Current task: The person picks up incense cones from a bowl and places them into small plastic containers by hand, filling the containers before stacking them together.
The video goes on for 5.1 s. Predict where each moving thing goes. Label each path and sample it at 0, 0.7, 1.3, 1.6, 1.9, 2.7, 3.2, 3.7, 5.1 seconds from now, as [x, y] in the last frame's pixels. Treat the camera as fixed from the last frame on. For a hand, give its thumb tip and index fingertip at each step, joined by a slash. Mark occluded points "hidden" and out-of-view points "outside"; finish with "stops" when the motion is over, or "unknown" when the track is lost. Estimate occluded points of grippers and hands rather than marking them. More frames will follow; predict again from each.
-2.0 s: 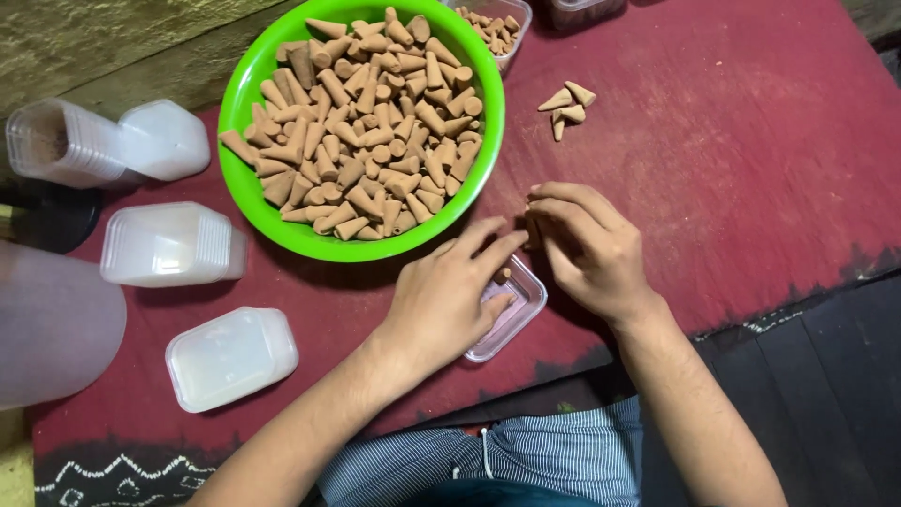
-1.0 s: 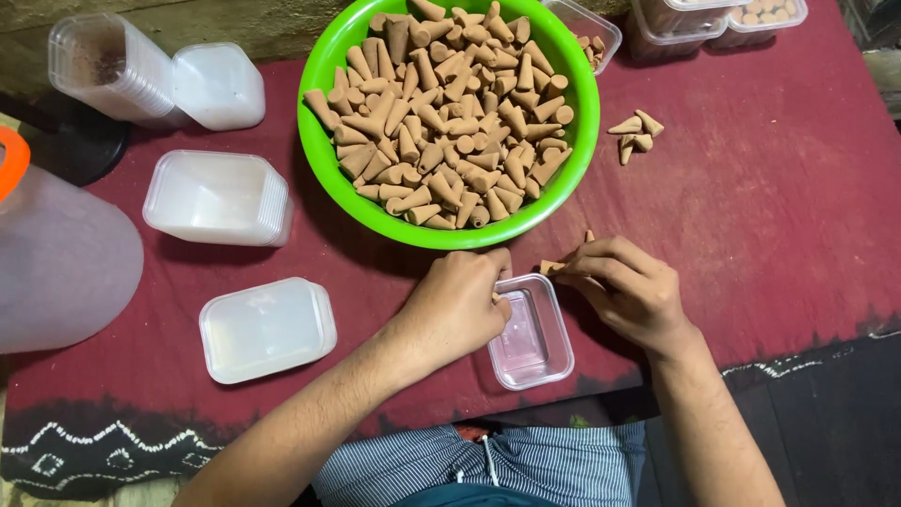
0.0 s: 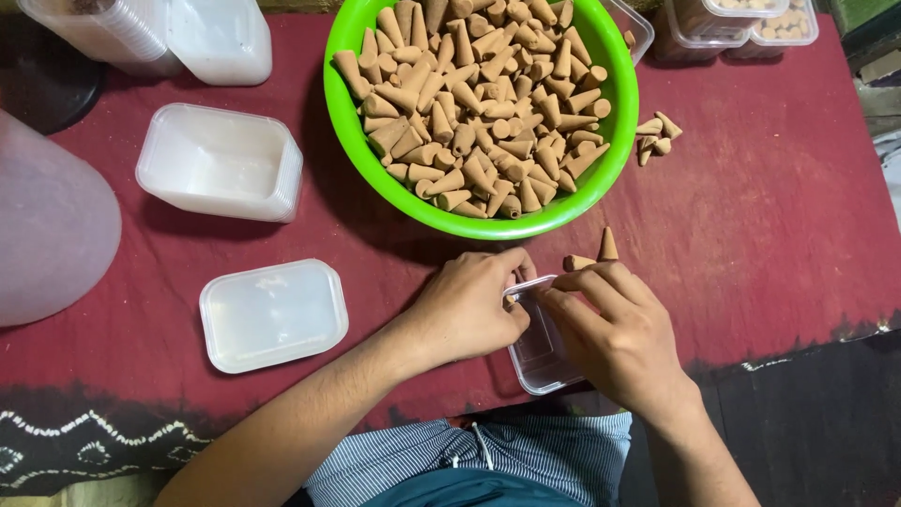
brown incense cone: [567, 294] [546, 292] stops
brown incense cone: [579, 262] [577, 263] [552, 302] [538, 300] [527, 299] stops
brown incense cone: [608, 245] [608, 245] [608, 245] [608, 245] [608, 245] [622, 254] [555, 312] stops
left hand: [515, 313]/[527, 293] [538, 290]/[530, 275] [533, 267]/[512, 288] [535, 266]/[520, 277] [523, 248]/[505, 286] [524, 251]/[516, 265] [537, 258]/[514, 277] [540, 263]/[523, 273] [531, 256]/[521, 270]
right hand: [545, 289]/[543, 301] [595, 265]/[591, 252] [581, 327]/[553, 301] [560, 314]/[536, 290] [546, 305]/[556, 296] [624, 270]/[610, 246] [562, 327]/[561, 308] [570, 317]/[555, 297] [550, 174]/[539, 145]

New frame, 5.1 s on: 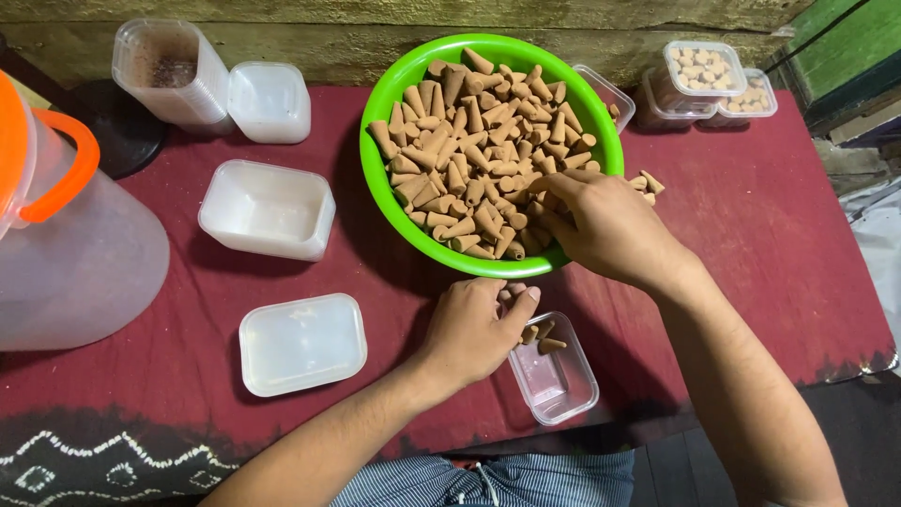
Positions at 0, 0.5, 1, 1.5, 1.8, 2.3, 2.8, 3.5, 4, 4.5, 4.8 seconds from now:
brown incense cone: [538, 201] [568, 249] [541, 347] stops
brown incense cone: hidden hidden hidden hidden [561, 216] [582, 248] [526, 351] stops
left hand: [532, 291]/[524, 304] [531, 291]/[505, 329] [540, 290]/[527, 319] [529, 296]/[515, 325] [533, 293]/[529, 307] [533, 293]/[511, 321] [534, 294]/[526, 306] [528, 287]/[497, 322] [529, 299]/[514, 301] [516, 291]/[510, 288] [523, 293]/[511, 289]
right hand: [548, 220]/[538, 196] [592, 255]/[584, 251] [563, 353]/[564, 362] [569, 302]/[575, 273] [573, 234]/[575, 219] [605, 252]/[607, 247] [526, 420]/[525, 354] [592, 265]/[590, 231] [575, 197]/[570, 194] [543, 239]/[552, 216] [541, 235]/[542, 221]

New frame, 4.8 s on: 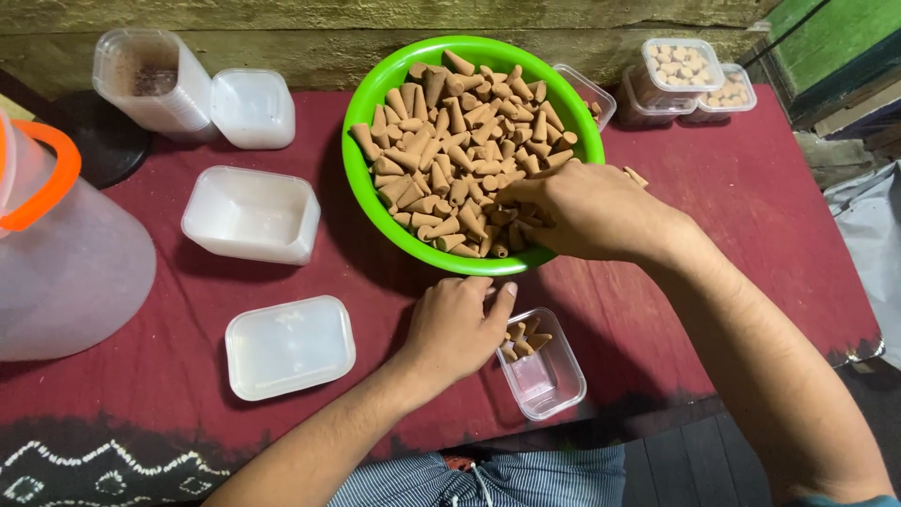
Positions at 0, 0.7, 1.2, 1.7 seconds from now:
small clear plastic container: [541, 365] [541, 365] [541, 365] [546, 388]
handful of brown incense cones: hidden [518, 205] [536, 217] [556, 243]
left hand: [509, 290]/[499, 287] [513, 295]/[494, 311] [518, 298]/[496, 308] [536, 300]/[535, 301]
right hand: [526, 233]/[526, 219] [534, 235]/[536, 211] [544, 227]/[559, 217] [547, 266]/[554, 228]

